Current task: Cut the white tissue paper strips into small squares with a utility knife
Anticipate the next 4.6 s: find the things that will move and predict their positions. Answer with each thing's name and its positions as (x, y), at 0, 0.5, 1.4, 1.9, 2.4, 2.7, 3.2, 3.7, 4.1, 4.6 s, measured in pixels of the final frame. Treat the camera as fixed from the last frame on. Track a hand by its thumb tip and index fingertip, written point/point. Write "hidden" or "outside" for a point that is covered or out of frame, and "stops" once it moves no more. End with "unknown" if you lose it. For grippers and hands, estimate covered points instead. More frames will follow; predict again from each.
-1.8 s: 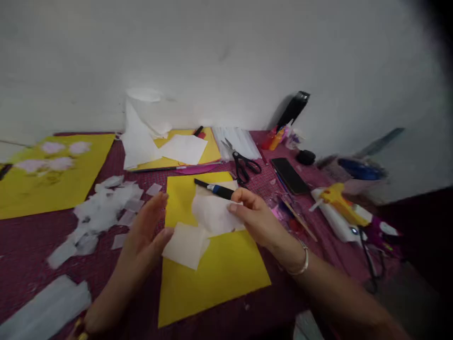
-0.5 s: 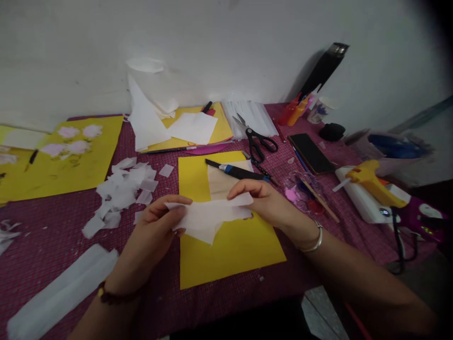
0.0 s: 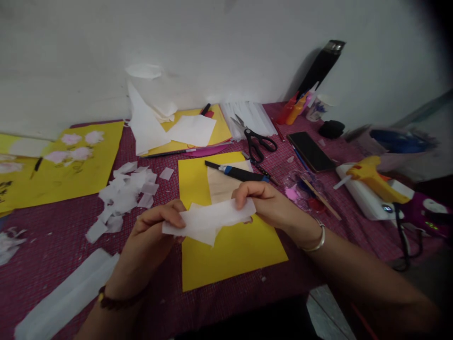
blue and black utility knife: (236, 173) (236, 173) (236, 173) (234, 172) (235, 162) (223, 192) (220, 200) (219, 200) (224, 202) (228, 202)
long white tissue paper sheet: (210, 217) (204, 215) (195, 212) (154, 209) (156, 198) (147, 198) (144, 198) (143, 200) (151, 202) (162, 195)
left hand: (179, 222)/(179, 228) (188, 223)/(172, 217) unknown
right hand: (236, 205)/(238, 208) (244, 211)/(240, 214) (222, 220)/(231, 223) (244, 183)/(236, 170) (247, 178)/(237, 159) (244, 202)/(225, 188) (241, 207)/(219, 197) (237, 206)/(218, 197) (243, 208)/(223, 197) (246, 207)/(229, 197)

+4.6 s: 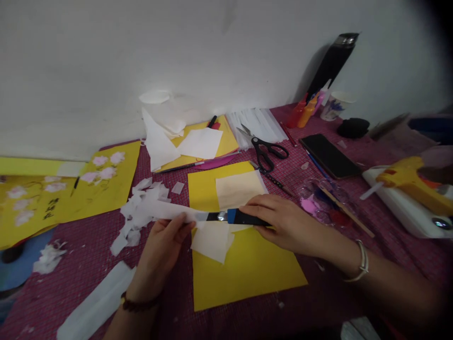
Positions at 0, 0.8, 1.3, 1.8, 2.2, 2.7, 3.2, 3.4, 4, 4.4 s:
blue and black utility knife: (238, 217) (239, 219) (238, 218) (237, 219) (239, 222) (239, 222) (233, 228) stops
long white tissue paper sheet: (173, 212) (177, 213) (177, 219) (185, 224) (181, 229) (181, 228) (190, 228) (192, 229) (190, 221) (173, 217)
left hand: (190, 214)/(185, 216) (191, 219)/(183, 221) (191, 215)/(187, 216) (204, 219)/(205, 227) (204, 230)/(199, 249) (204, 234)/(200, 249) (215, 241)/(210, 254) (213, 236)/(212, 254) (202, 228)/(203, 248) (178, 212)/(177, 210)
right hand: (257, 223)/(237, 212) (259, 224)/(238, 214) (259, 224)/(238, 213) (257, 226)/(237, 215) (260, 227)/(239, 217) (261, 228)/(240, 217) (255, 233)/(233, 222) (255, 233)/(232, 222) (254, 234)/(234, 223) (258, 236)/(236, 221)

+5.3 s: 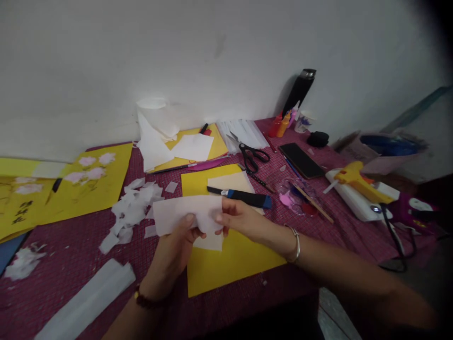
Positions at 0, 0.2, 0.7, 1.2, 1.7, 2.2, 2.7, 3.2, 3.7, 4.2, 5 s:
blue and black utility knife: (239, 196) (239, 196) (239, 196) (239, 196) (239, 196) (239, 196) (235, 194) (235, 204) (236, 208) (232, 215) (233, 209)
long white tissue paper sheet: (189, 212) (200, 214) (208, 214) (208, 219) (204, 229) (207, 226) (177, 209) (168, 209) (175, 210) (168, 209) (174, 209)
left hand: (197, 214)/(197, 204) (199, 217)/(197, 210) (187, 215)/(184, 211) (181, 215)/(181, 221) (197, 224)/(189, 207) (210, 224)/(210, 219) (181, 206)/(175, 210) (169, 203)/(165, 205) (178, 206)/(172, 208) (166, 205)/(163, 204) (176, 204)/(170, 208)
right hand: (214, 215)/(209, 216) (218, 208)/(221, 215) (228, 205)/(226, 205) (237, 212)/(231, 210) (222, 223)/(216, 213) (217, 233)/(222, 234) (248, 202)/(238, 190) (251, 210)/(235, 199) (250, 213)/(234, 205) (248, 218)/(232, 211) (247, 216)/(231, 207)

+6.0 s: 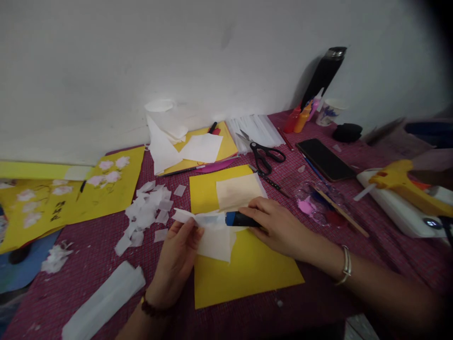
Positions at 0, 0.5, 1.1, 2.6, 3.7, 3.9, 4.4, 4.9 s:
long white tissue paper sheet: (198, 220) (192, 218) (189, 217) (192, 219) (195, 227) (196, 226) (198, 221) (203, 225)
left hand: (197, 219)/(191, 217) (194, 217)/(187, 219) (197, 215)/(190, 215) (199, 219)/(194, 219) (205, 229)/(196, 216) (205, 227)/(198, 215) (204, 225)/(201, 216) (208, 232)/(205, 218)

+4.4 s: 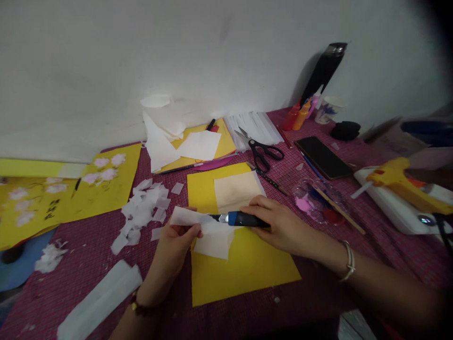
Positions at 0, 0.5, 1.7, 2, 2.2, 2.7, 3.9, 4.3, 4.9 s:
blue and black utility knife: (239, 219) (239, 220) (239, 218) (237, 220) (235, 224) (238, 221) (235, 227) (243, 222) (248, 203)
long white tissue paper sheet: (196, 219) (201, 223) (204, 222) (205, 224) (207, 226) (208, 228) (215, 234) (213, 248) (164, 246)
left hand: (202, 223)/(199, 214) (206, 231)/(203, 216) (202, 220)/(204, 236) (209, 225)/(208, 240) (210, 227)/(209, 242) (211, 233)/(207, 247) (218, 235)/(216, 257) (212, 253)/(211, 271) (169, 242)/(168, 237)
right hand: (256, 226)/(238, 214) (256, 225)/(237, 214) (256, 225)/(238, 212) (255, 227)/(236, 215) (252, 231)/(234, 218) (256, 227)/(237, 216) (255, 234)/(233, 224) (263, 227)/(242, 217) (264, 213)/(249, 201)

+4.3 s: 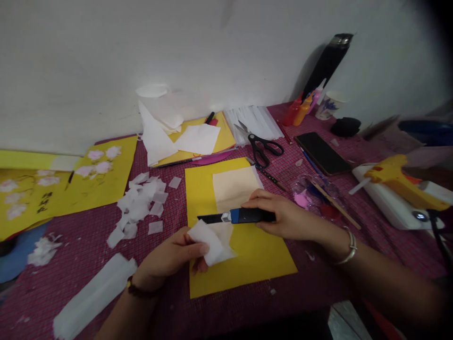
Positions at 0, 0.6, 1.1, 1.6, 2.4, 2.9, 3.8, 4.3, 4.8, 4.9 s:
blue and black utility knife: (241, 216) (247, 198) (246, 196) (245, 195) (277, 198) stops
long white tissue paper sheet: (210, 242) (161, 238) (155, 258) stops
folded white tissue paper piece: (223, 231) (223, 231) (223, 231) (215, 234) (253, 220) (257, 227) (240, 211) (238, 199) (241, 204) (241, 203)
left hand: (209, 247)/(208, 265) (166, 236)/(165, 231) (154, 234)/(153, 225) (209, 225)/(216, 211) (240, 215)/(241, 214) (244, 219)/(242, 227) (221, 202)/(223, 206) (227, 209)/(221, 202) (225, 211)/(223, 204) (224, 211)/(222, 204)
right hand: (261, 222)/(240, 212) (262, 208)/(248, 195) (263, 206)/(248, 193) (261, 203)/(248, 192) (259, 231)/(240, 197) (257, 227)/(242, 199) (259, 212)/(264, 208) (268, 194)/(258, 194) (259, 204)/(256, 202) (259, 203)/(255, 201)

